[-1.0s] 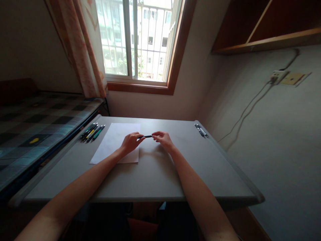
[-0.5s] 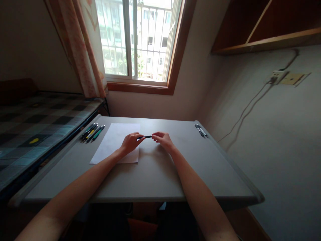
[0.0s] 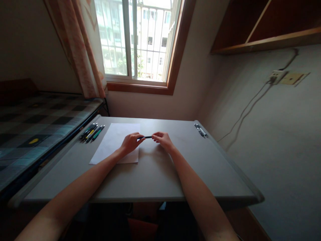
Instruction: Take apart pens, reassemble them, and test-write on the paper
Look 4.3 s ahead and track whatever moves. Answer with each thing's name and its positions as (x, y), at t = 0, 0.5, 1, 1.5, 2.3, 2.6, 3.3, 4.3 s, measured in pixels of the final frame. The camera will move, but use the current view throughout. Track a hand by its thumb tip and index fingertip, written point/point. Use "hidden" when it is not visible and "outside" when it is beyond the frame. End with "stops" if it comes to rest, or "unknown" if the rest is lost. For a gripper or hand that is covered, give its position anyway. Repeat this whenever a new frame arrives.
left hand: (145, 138)/(144, 138) (145, 138)/(144, 138) (145, 138)/(144, 137) (144, 138)/(147, 136) (145, 140)/(149, 137) (145, 140)/(149, 137) (145, 140)/(149, 136) (143, 139)/(150, 135)

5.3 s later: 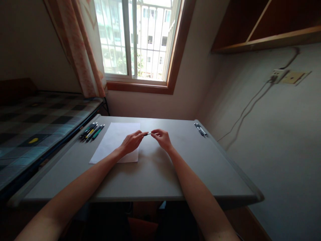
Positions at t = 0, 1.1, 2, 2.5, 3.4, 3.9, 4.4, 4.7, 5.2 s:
black pen barrel: (137, 137) (138, 137) (138, 137) (138, 138) (135, 137) (132, 136) stops
left hand: (143, 138)/(149, 133) (143, 138)/(150, 132) (143, 139)/(150, 133) (144, 139)/(149, 134) (141, 136)/(146, 132) (139, 135)/(143, 131) stops

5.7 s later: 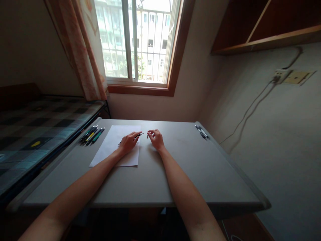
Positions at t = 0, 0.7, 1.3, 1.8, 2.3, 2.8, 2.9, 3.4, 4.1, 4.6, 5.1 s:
small pen spring: (143, 133) (144, 135) (147, 133) (152, 134) (151, 134) stops
thin pen ink refill: (141, 134) (142, 136) (144, 134) (143, 134) (143, 134) (142, 135) (143, 135) (143, 135) (141, 133) (143, 133) (148, 131)
right hand: (148, 133)/(147, 132) (145, 135)/(144, 135) (147, 133)/(147, 132) (153, 133)/(152, 133) (153, 134)/(152, 135) (150, 137)/(150, 135) (150, 137)/(151, 132) (152, 138)/(149, 131) (146, 132)/(144, 132) (147, 130)/(147, 132) (155, 127)/(155, 130)

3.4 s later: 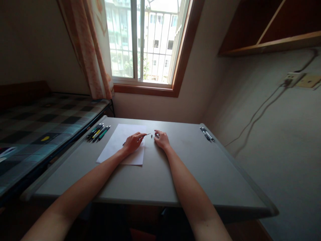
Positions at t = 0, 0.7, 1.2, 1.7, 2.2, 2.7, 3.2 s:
thin pen ink refill: (148, 135) (146, 132) (148, 133) (153, 131) (153, 131) (161, 127) (162, 128)
right hand: (156, 138)/(154, 131) (151, 132)/(149, 132) (152, 129)/(152, 132) (160, 127)/(160, 130) (155, 130)/(155, 130) (163, 128)/(164, 128) (163, 128)/(162, 129)

